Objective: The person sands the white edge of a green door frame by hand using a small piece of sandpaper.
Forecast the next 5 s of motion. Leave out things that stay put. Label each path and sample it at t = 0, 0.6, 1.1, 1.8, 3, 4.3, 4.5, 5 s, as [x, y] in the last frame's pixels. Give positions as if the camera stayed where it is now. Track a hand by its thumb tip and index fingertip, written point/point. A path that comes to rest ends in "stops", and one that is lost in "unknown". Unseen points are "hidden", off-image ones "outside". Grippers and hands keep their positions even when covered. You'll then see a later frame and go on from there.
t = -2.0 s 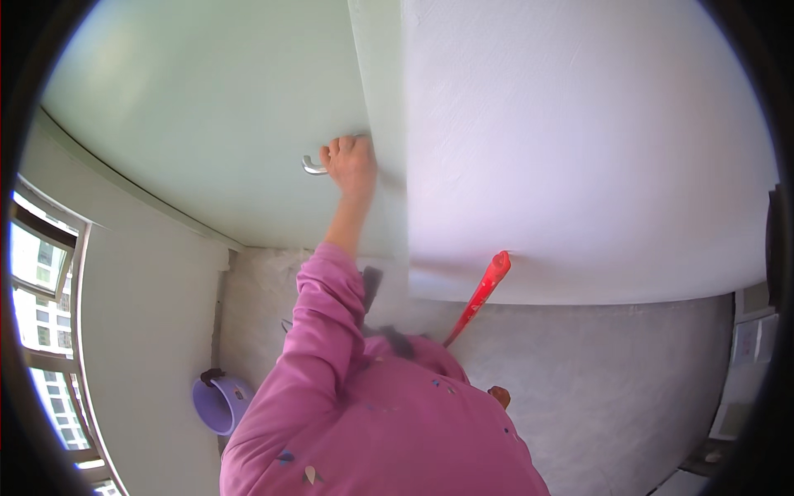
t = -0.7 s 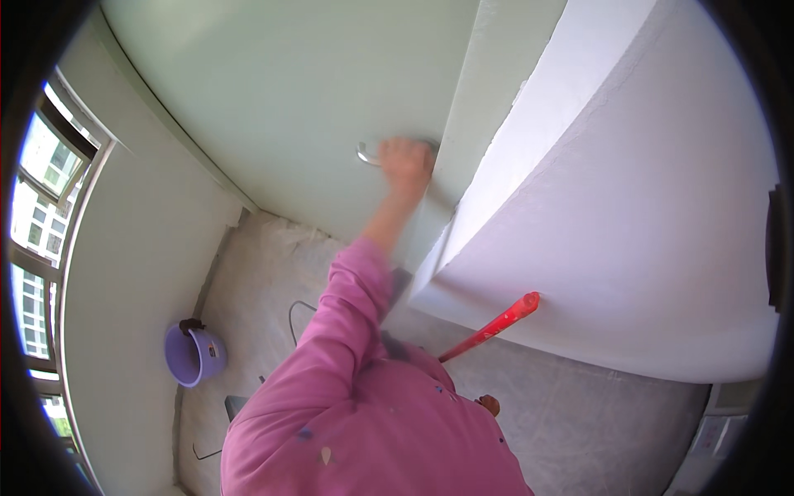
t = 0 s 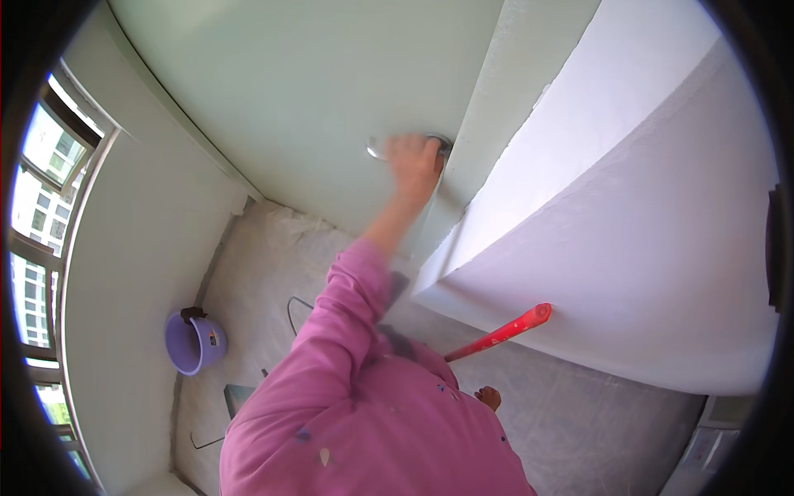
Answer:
right hand: [480, 390]/[478, 393] [474, 385]/[474, 384] [477, 387]/[477, 389] [493, 385]/[494, 383] [494, 387]/[491, 385] [487, 380]/[486, 378] [486, 379]/[483, 379] [473, 379]/[471, 377]

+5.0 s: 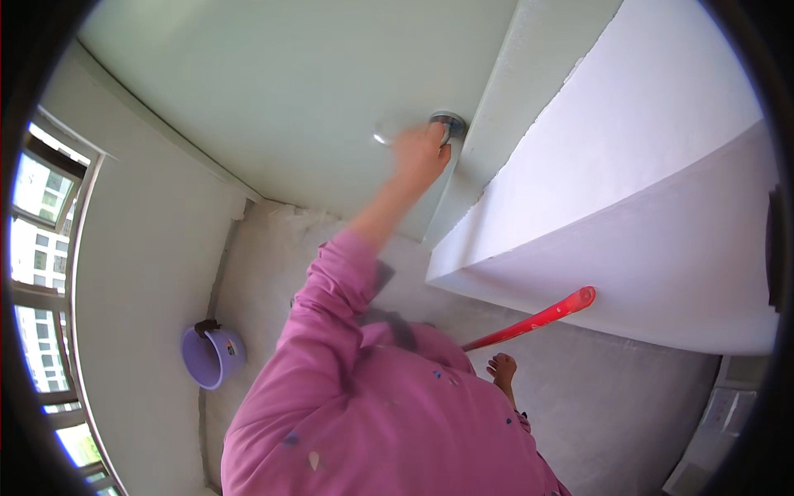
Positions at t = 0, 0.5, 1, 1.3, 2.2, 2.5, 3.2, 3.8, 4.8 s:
small piece of sandpaper: hidden hidden [433, 177] [457, 175] [459, 169] stops
left hand: [441, 144]/[439, 135] [438, 158]/[432, 148] [433, 156]/[430, 148] [437, 159]/[428, 150] [434, 161]/[434, 147] stops
right hand: [498, 356]/[496, 354] [447, 329]/[444, 330] [450, 171]/[433, 171] [457, 144]/[449, 142] [466, 142]/[458, 141] [466, 141]/[457, 140] [469, 141]/[457, 140] [469, 139]/[453, 139] [465, 147]/[454, 141]

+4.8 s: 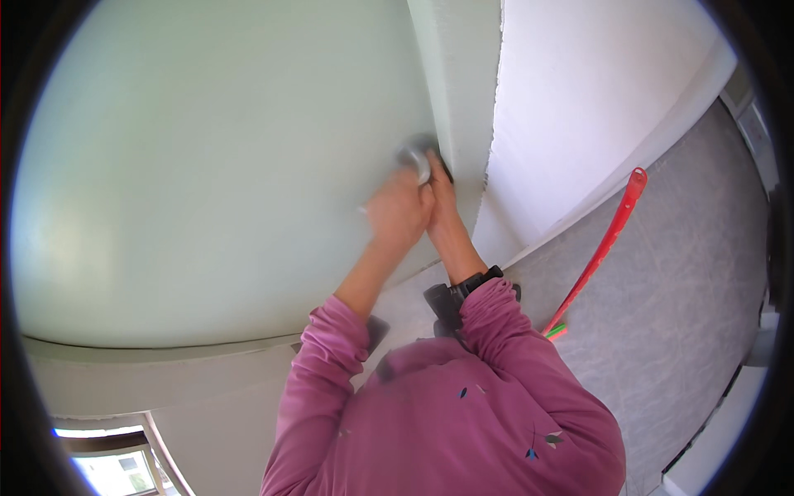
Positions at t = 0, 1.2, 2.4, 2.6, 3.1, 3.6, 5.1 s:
right hand: [431, 155]/[417, 159] [421, 167]/[414, 157] [416, 174]/[420, 158] [413, 170]/[418, 157] [426, 157]/[418, 154] [420, 165]/[421, 154] [420, 163]/[422, 153]

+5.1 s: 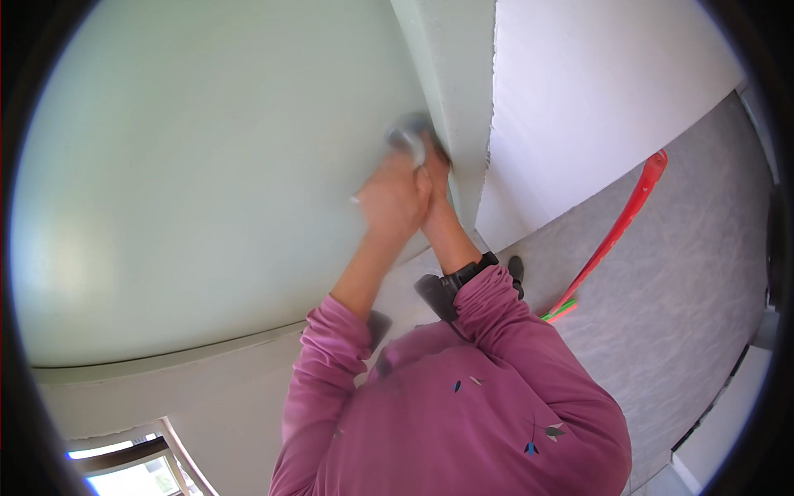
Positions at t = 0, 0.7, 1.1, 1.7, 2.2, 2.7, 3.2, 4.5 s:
small piece of sandpaper: [443, 153] [441, 154] [439, 155] [445, 155] [444, 157] [409, 154] [416, 177] [434, 155]
right hand: [412, 144]/[414, 133] [411, 146]/[414, 137] [410, 148]/[412, 138] [427, 130]/[414, 136] [429, 136]/[417, 141] [414, 140]/[401, 138] [430, 158]/[419, 173] [419, 135]/[410, 135]

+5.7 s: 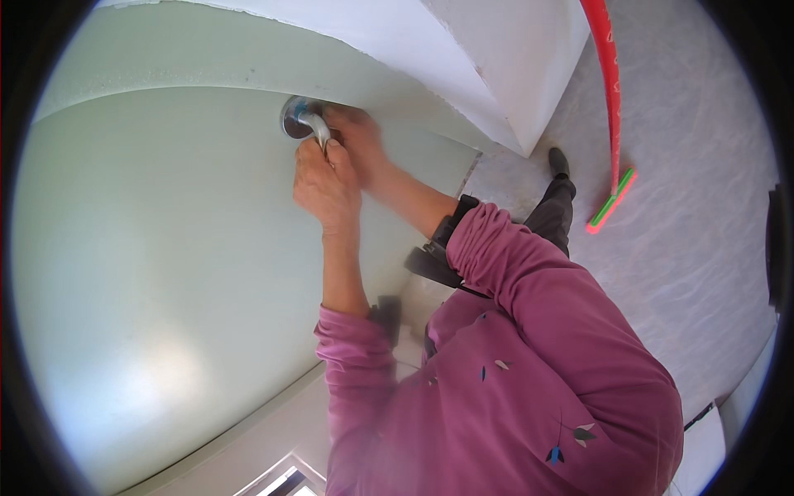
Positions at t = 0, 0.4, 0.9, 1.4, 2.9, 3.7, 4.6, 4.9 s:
small piece of sandpaper: [337, 120] [335, 120] [332, 116] [332, 114] [356, 112] [356, 108] stops
right hand: [333, 110]/[325, 119] [325, 115]/[320, 117] [324, 115]/[320, 117] [329, 107]/[323, 123] [317, 99]/[318, 107] [315, 100]/[323, 103] [316, 96]/[314, 108] [322, 102]/[321, 114]

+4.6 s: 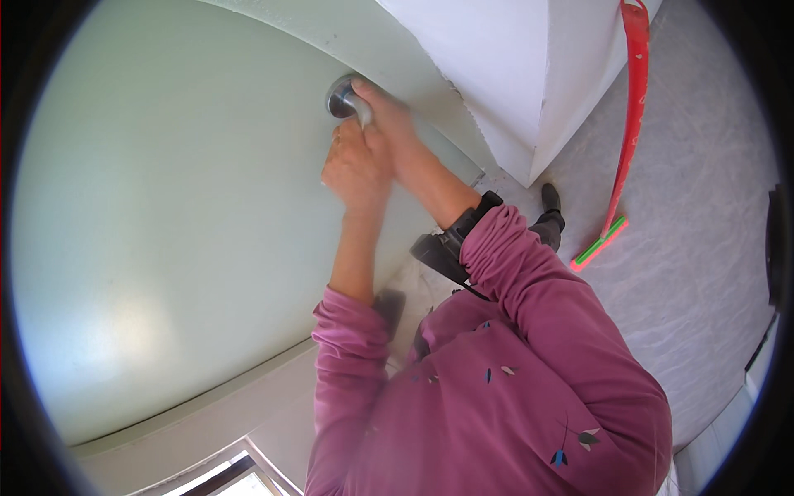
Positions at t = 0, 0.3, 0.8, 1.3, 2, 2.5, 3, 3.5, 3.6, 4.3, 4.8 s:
small piece of sandpaper: [395, 102] [394, 102] [400, 104] [403, 102] [403, 103] [402, 104] [399, 102] [400, 102] [399, 103] [405, 153] hidden
left hand: [367, 127]/[359, 131] [372, 127]/[362, 132] [373, 127]/[363, 133] [375, 127]/[365, 132] [375, 127]/[366, 127] [375, 126]/[366, 128] [372, 126]/[362, 130] [371, 126]/[362, 133] [371, 127]/[361, 133] [384, 134]/[364, 121] [474, 189]/[463, 162]
right hand: [364, 82]/[356, 93] [369, 89]/[361, 100] [366, 84]/[357, 93] [374, 83]/[366, 95] [375, 80]/[369, 96] [371, 80]/[368, 98] [370, 81]/[363, 94] [375, 88]/[364, 95] [377, 99]/[365, 103] [404, 128]/[397, 144] [395, 112]/[379, 122]

